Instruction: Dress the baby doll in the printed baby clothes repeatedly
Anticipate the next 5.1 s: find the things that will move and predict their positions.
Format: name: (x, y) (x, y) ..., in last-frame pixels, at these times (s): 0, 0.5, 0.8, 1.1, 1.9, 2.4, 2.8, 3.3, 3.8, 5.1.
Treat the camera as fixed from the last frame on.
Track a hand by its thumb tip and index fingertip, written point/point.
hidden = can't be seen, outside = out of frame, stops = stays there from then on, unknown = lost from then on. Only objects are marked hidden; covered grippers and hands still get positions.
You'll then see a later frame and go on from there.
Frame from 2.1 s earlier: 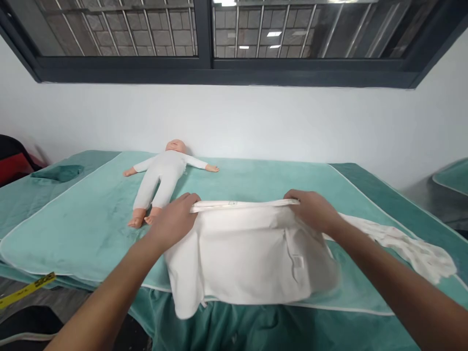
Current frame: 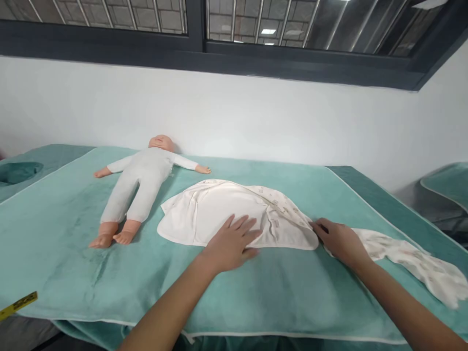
left hand: (258, 251)/(262, 233) (265, 246)/(269, 244) (274, 252)/(269, 253) (272, 247)/(267, 250) (271, 238)/(269, 223) (281, 202)/(273, 185) (277, 200)/(272, 186) (251, 200)/(251, 191) (183, 207)/(181, 205) (201, 223)/(190, 210)
right hand: (314, 225)/(318, 231) (305, 220)/(300, 213) (311, 197)/(309, 197) (314, 191)/(313, 191) (305, 192)/(306, 189) (304, 187)/(306, 173) (302, 189)/(300, 180) (289, 193)/(284, 188) (196, 195)/(201, 195) (216, 185)/(214, 187)

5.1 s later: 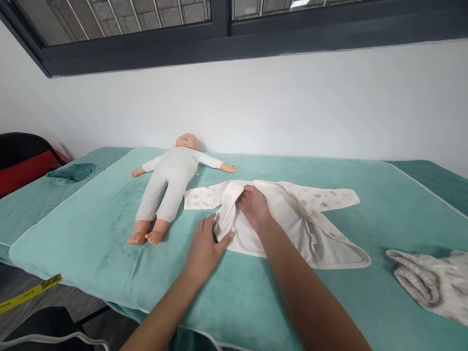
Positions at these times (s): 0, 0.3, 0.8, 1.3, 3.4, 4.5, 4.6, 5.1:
baby doll: (174, 169) (174, 169) (174, 169) (174, 169) (176, 171) (279, 212) (278, 215) (288, 215)
printed baby shirt: (272, 218) (272, 219) (269, 218) (268, 222) (268, 222) (268, 222) (275, 225) (263, 225)
left hand: (227, 229)/(216, 214) (212, 239)/(206, 223) (222, 253)/(231, 242) (261, 271)/(266, 259) (162, 164)/(176, 170) (245, 206)/(253, 206) (243, 209)/(252, 206) (217, 197)/(215, 193)
right hand: (243, 187)/(241, 189) (236, 196)/(234, 195) (235, 201)/(234, 189) (258, 199)/(264, 187) unknown

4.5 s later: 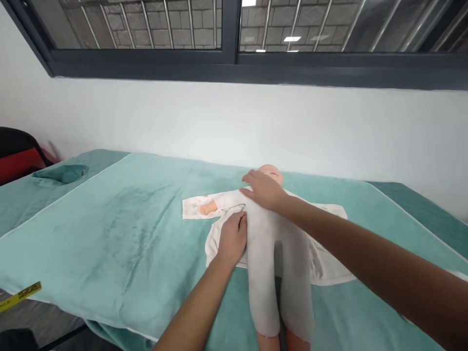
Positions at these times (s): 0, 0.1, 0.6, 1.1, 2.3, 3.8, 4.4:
baby doll: (276, 224) (275, 227) (285, 228) (285, 225) (269, 227) (257, 230) (250, 227)
printed baby shirt: (274, 236) (271, 237) (259, 237) (256, 237) (266, 234) (292, 245) hidden
left hand: (246, 218)/(253, 218) (243, 221)/(251, 218) (216, 208)/(214, 203) (215, 204)/(217, 203) (254, 194)/(253, 194) (289, 208)/(297, 202) (276, 196)/(284, 195)
right hand: (243, 189)/(244, 185) (228, 203)/(230, 197) (229, 206)/(229, 200) (229, 208)/(237, 205) (292, 215)/(291, 209) (288, 224)/(286, 219) unknown

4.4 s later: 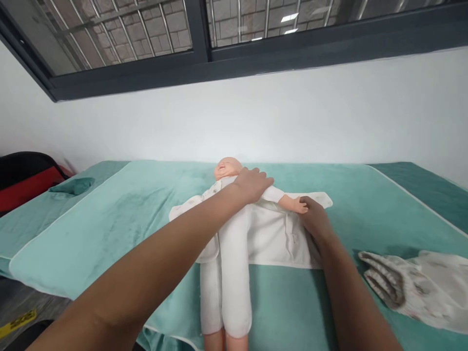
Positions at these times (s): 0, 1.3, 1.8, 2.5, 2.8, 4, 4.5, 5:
printed baby shirt: hidden (254, 221) (251, 219) (242, 220) (235, 223) (232, 217) (232, 218) (194, 231)
left hand: (256, 190)/(265, 188) (263, 192)/(271, 185) (247, 182)/(258, 183) (243, 211)/(250, 197) (196, 258)/(209, 237) (178, 203)/(185, 195) (175, 214)/(180, 205) (189, 219)/(195, 213)

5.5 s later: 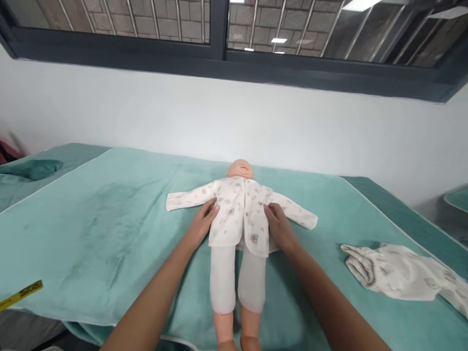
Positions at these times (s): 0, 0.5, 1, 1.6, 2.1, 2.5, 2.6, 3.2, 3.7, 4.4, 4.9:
baby doll: (240, 226) (242, 202) stops
printed baby shirt: (242, 211) (245, 187) (249, 186) stops
printed baby pants: (404, 272) (404, 272) (411, 294) hidden hidden hidden hidden hidden hidden outside outside
left hand: (219, 205)/(219, 198) (229, 197)/(224, 188) (227, 217)/(223, 207) (298, 235)/(285, 203) (238, 164)/(214, 152) unknown
right hand: (264, 204)/(262, 209) (278, 219)/(278, 208) unknown

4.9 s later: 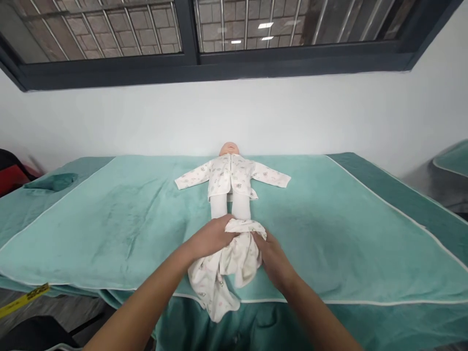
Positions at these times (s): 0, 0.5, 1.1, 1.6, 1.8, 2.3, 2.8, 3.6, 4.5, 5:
printed baby pants: (227, 261) (234, 231) (233, 217) (230, 216) (227, 213) (227, 212) (225, 214) (230, 224) (226, 240) (221, 226)
left hand: (240, 235)/(241, 233) (233, 202)/(238, 201) (231, 186)/(232, 185) (229, 197)/(226, 199) (227, 183)/(225, 185) (229, 188)/(230, 191) (223, 185)/(228, 185) (219, 210)/(221, 205) (206, 233)/(209, 236) (204, 207)/(206, 206)
right hand: (252, 230)/(245, 227) (254, 210)/(244, 206) (254, 195)/(251, 199) (258, 199)/(256, 196) (253, 196)/(250, 188) (231, 181)/(231, 181) (225, 195)/(219, 189) (221, 209)/(221, 208) (218, 225)/(223, 223) (219, 221)/(216, 215)

